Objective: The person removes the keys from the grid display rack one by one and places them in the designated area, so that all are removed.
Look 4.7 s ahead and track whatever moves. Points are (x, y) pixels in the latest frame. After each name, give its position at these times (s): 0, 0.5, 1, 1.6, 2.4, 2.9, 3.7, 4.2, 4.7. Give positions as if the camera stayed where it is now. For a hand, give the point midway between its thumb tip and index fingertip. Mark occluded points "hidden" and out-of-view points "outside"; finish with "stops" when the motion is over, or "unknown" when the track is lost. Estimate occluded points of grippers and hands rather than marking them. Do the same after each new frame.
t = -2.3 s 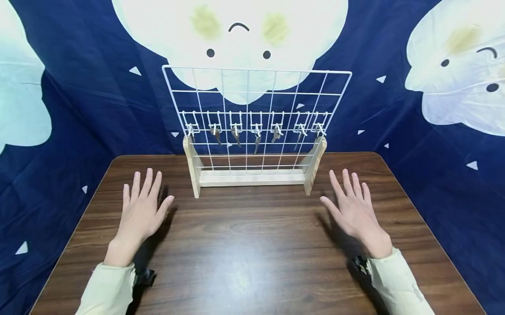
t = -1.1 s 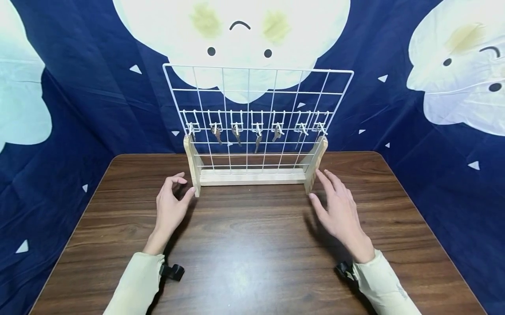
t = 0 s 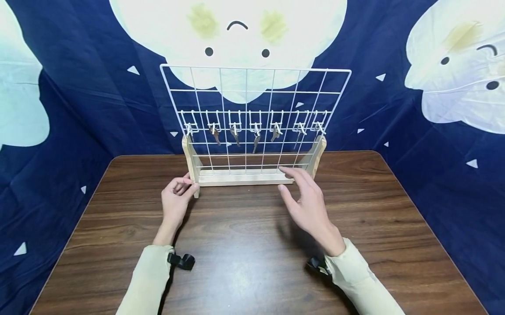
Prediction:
right hand: (274, 177) (250, 170) (230, 167) (208, 160) (190, 146) (187, 137) (181, 135) (184, 132) (187, 132)

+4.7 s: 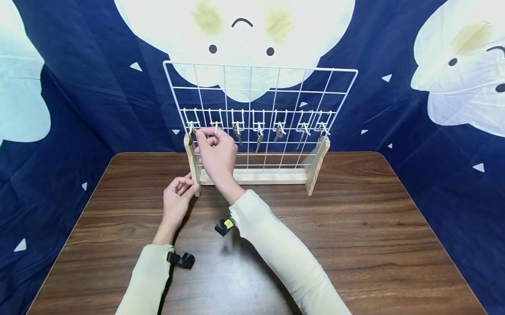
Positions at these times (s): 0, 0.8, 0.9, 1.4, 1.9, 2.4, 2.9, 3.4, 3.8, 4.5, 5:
silver key with ring: (191, 137) (193, 142) (193, 143) (190, 149) (189, 149) (189, 151) (191, 157) (197, 168) (198, 178) (203, 196) (208, 203)
right hand: (189, 130) (189, 133) (188, 132) (185, 134) (184, 136) (184, 136) (187, 143) (191, 157) (192, 167) (197, 186) (203, 195)

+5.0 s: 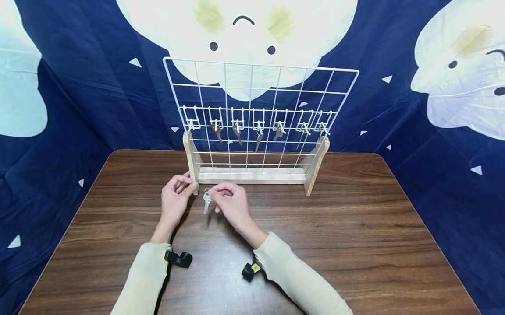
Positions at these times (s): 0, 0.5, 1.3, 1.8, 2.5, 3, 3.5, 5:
silver key with ring: (207, 201) (205, 209) (203, 215) stops
right hand: (201, 193) (199, 201) (197, 207) (197, 207) (198, 207) (200, 206) (200, 204) (199, 182)

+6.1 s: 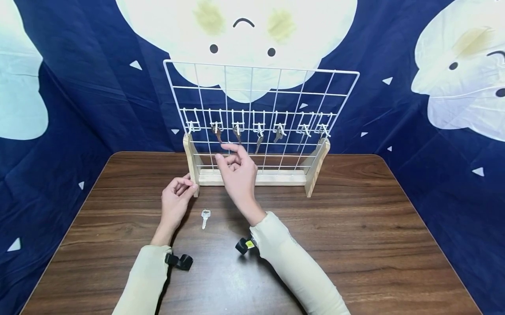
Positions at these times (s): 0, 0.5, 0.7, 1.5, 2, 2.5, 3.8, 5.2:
silver key with ring: (218, 134) (218, 134) (218, 134) (214, 135) (214, 135) (214, 136) (211, 150) (219, 176)
right hand: (211, 150) (212, 146) (210, 146) (204, 139) (204, 136) (205, 135) (203, 142) (214, 167)

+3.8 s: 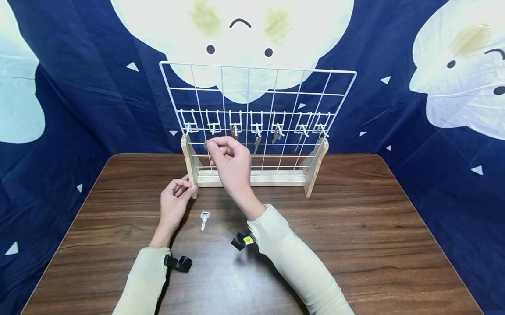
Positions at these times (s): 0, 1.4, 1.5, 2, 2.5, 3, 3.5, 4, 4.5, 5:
silver key with ring: (209, 151) (218, 178) (218, 179) (221, 188) (221, 195) (220, 202) (218, 208) (216, 214) stops
right hand: (200, 143) (212, 168) (213, 170) (214, 179) (214, 186) (213, 194) (213, 200) (211, 206) (212, 208) (213, 209)

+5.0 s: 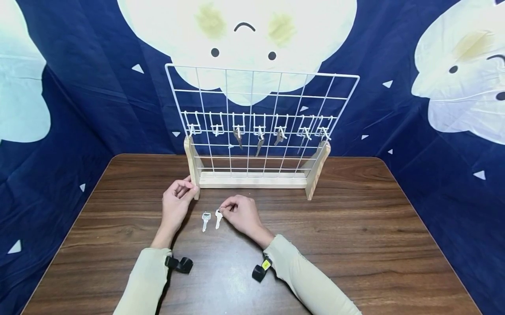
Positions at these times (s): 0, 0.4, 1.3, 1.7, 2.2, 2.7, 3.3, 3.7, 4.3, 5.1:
right hand: (215, 210) (213, 211) (214, 211) (215, 209) (216, 204) (217, 194) (220, 186) (224, 181) (227, 172) (232, 154)

